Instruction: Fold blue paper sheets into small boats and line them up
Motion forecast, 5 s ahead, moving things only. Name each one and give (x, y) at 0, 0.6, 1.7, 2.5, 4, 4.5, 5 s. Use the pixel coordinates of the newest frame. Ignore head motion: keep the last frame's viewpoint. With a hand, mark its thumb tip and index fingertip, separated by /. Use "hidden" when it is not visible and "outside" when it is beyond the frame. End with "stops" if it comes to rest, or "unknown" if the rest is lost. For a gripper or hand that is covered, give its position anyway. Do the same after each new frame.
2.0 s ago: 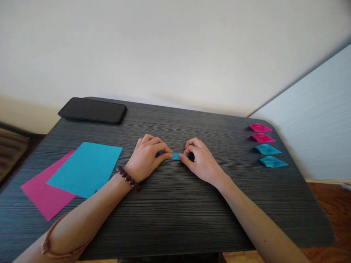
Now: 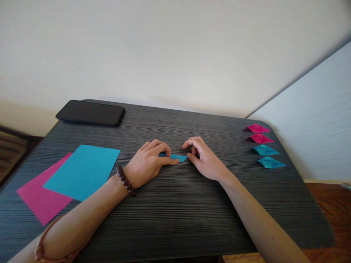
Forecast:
left hand: (166, 159)/(179, 163) (166, 159)/(179, 162) (170, 157)/(172, 157) (162, 155)/(163, 157) (172, 161)/(173, 153) (172, 159)/(174, 163) (168, 158)/(170, 166)
right hand: (189, 155)/(182, 149) (191, 158)/(184, 149) (178, 161)/(175, 163) (189, 159)/(186, 163) (181, 160)/(179, 151) (179, 159)/(178, 159) (181, 163)/(179, 159)

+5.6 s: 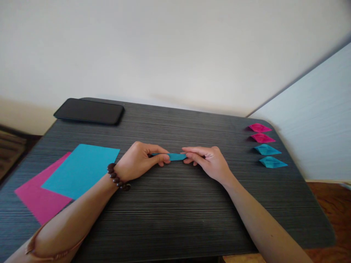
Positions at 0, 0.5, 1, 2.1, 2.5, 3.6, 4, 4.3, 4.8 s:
left hand: (168, 155)/(169, 158) (169, 160)/(169, 159) (169, 159)/(170, 158) (168, 162)/(169, 164) (162, 162)/(173, 165) (166, 159)/(170, 160) (170, 159)/(170, 159) (170, 162)/(173, 158) (172, 161)/(173, 160)
right hand: (189, 156)/(182, 150) (183, 161)/(178, 158) (186, 162)/(179, 155) (183, 164)/(179, 165) (188, 164)/(181, 165) (185, 163)/(182, 163) (184, 162)/(181, 164) (184, 163)/(182, 161) (181, 161)/(178, 158)

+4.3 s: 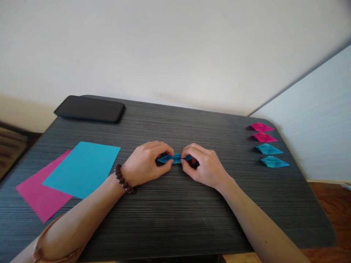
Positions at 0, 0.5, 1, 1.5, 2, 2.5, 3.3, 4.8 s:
left hand: (171, 160)/(173, 156) (172, 159)/(173, 159) (170, 159)/(172, 159) (171, 158)/(172, 158) (171, 159)/(172, 159) (172, 161)/(174, 158) (167, 157)/(166, 154) (169, 162)/(176, 158)
right hand: (185, 161)/(182, 160) (182, 160)/(179, 156) (182, 160)/(178, 156) (181, 159)/(178, 157) (181, 159)/(178, 160) (182, 159)/(179, 157) (184, 161)/(183, 152) (184, 163)/(181, 164)

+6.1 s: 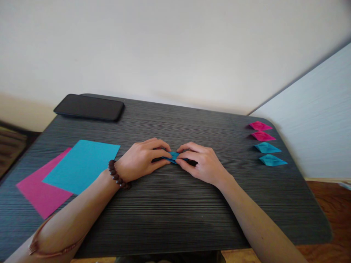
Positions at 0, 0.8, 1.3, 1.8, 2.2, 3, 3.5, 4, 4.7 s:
blue paper boat: (174, 157) (177, 154) (181, 152) (199, 158) (263, 175) (278, 178) (286, 187) (288, 189) (288, 189)
left hand: (168, 161)/(172, 158) (165, 150)/(168, 151) (172, 158)/(171, 155) (182, 160)/(183, 158) (191, 163)/(190, 162) (196, 175)/(200, 160) (196, 175)/(201, 160) (175, 183)/(181, 162) (124, 159)/(119, 143)
right hand: (180, 161)/(177, 161) (187, 149)/(187, 159) (193, 147)/(188, 142) (212, 155)/(208, 148) (284, 179)/(278, 169) (296, 180)/(294, 171) (279, 191)/(288, 182) (195, 167)/(192, 157) (177, 159)/(178, 142)

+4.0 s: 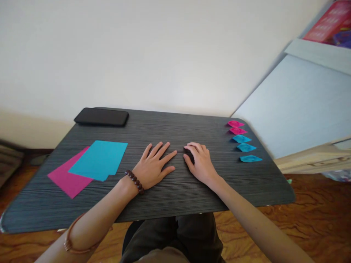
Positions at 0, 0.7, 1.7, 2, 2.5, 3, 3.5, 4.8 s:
blue paper sheet: (100, 159) (100, 159) (101, 154) (104, 151) (106, 151) (95, 152) (103, 150) (170, 136)
left hand: (173, 168)/(176, 152) (132, 152)/(127, 141) (127, 157)/(123, 148) (125, 153)/(126, 143) (120, 152)/(127, 139) (119, 156)/(116, 157) (117, 149)/(126, 142) (166, 136)/(168, 133)
right hand: (187, 155)/(184, 148) (173, 150)/(173, 138) stops

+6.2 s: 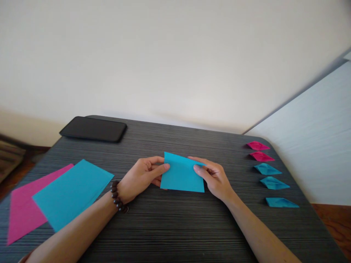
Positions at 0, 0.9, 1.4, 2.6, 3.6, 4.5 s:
right hand: (195, 168)/(187, 160) (189, 172)/(189, 161) (191, 170)/(190, 159) (190, 170)/(191, 175) (190, 173)/(192, 174) (189, 174)/(192, 176)

